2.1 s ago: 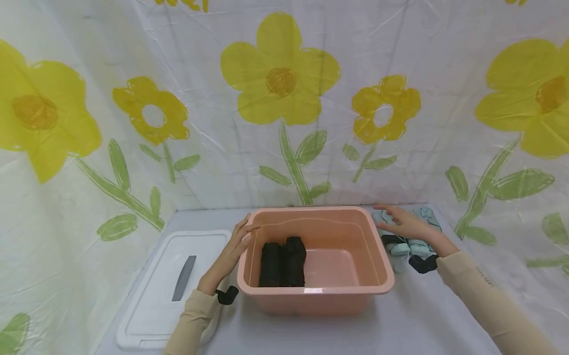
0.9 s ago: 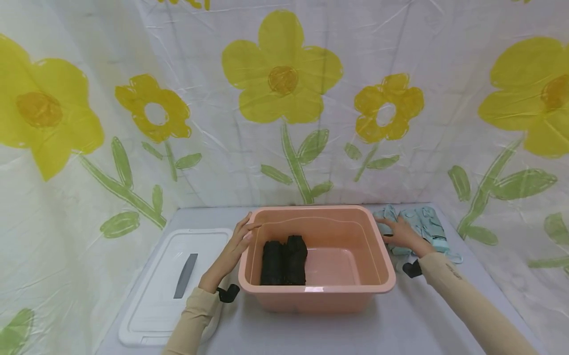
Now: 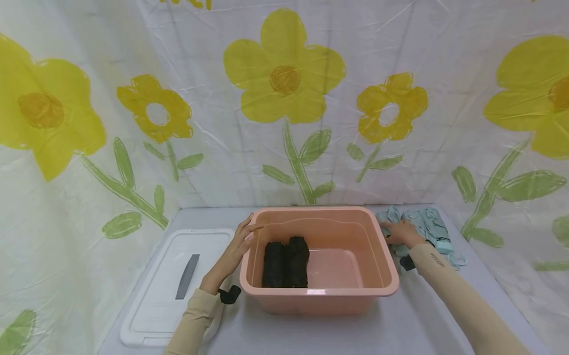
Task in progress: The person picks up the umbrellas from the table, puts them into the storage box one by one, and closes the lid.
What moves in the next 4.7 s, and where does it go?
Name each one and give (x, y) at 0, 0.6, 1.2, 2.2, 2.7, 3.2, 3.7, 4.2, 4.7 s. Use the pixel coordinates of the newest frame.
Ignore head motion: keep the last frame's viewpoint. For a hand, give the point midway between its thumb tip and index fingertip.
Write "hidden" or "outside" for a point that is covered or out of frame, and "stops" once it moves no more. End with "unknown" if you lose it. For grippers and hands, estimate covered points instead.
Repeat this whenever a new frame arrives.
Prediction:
light blue folded umbrella with black band: (392, 230) (392, 230) (391, 231) (387, 227) (387, 224) (388, 219) (389, 214) (383, 209) (375, 215)
right hand: (378, 233) (376, 231) (373, 226) (369, 217) (371, 212) (375, 206) (376, 198) (373, 193) (363, 196)

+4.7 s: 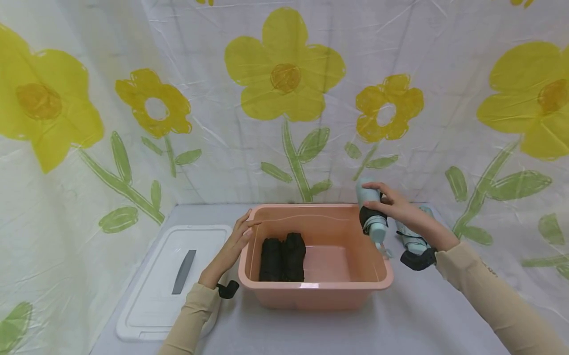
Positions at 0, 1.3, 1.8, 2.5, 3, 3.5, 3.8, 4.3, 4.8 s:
light blue folded umbrella with black band: (373, 212) (338, 234) (329, 238) (322, 243) (320, 250) (314, 258) stops
right hand: (361, 194) (325, 218) (316, 222) (310, 232) (307, 241) (303, 252) (302, 256) (301, 257) (301, 249)

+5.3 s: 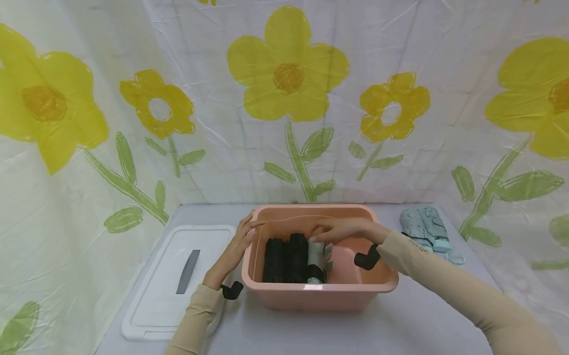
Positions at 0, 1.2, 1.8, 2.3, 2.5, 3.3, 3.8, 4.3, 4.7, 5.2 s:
right hand: (307, 238) (349, 211) (374, 209) (383, 218) (385, 219) (398, 228) stops

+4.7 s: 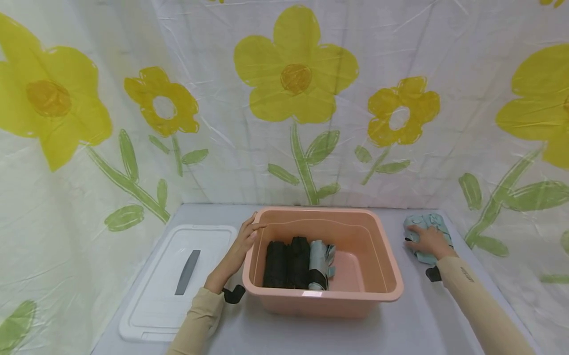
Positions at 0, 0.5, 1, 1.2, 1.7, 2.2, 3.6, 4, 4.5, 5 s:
light blue folded umbrella: (419, 238) (416, 238) (415, 239) (412, 240) (402, 239) (401, 236) (397, 218) (387, 219) (372, 229) (359, 239)
right hand: (403, 235) (403, 236) (403, 239) (398, 238) (389, 231) (385, 223) (389, 202) (380, 204) (362, 211) (348, 222)

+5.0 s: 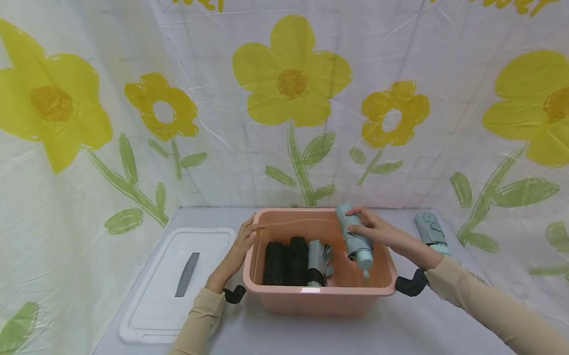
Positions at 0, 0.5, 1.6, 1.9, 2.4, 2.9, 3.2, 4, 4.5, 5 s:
light blue folded umbrella: (355, 235) (345, 240) (337, 258) (337, 261) stops
right hand: (344, 221) (335, 225) (326, 249) (325, 253) (325, 257) (326, 257) (328, 255) (324, 254) stops

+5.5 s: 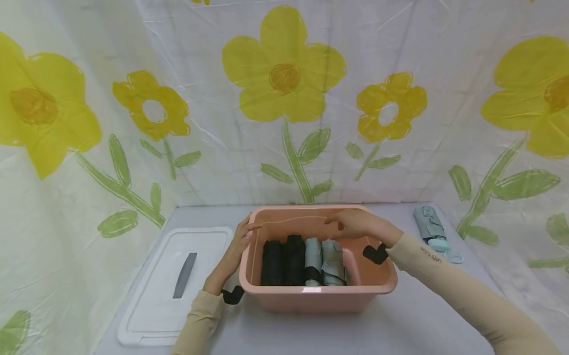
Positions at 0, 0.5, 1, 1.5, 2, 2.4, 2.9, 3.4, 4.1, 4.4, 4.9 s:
right hand: (324, 232) (348, 216) (381, 218) (401, 233) (412, 232) (418, 228) (422, 228) (423, 228) (419, 226) (420, 225) (424, 232)

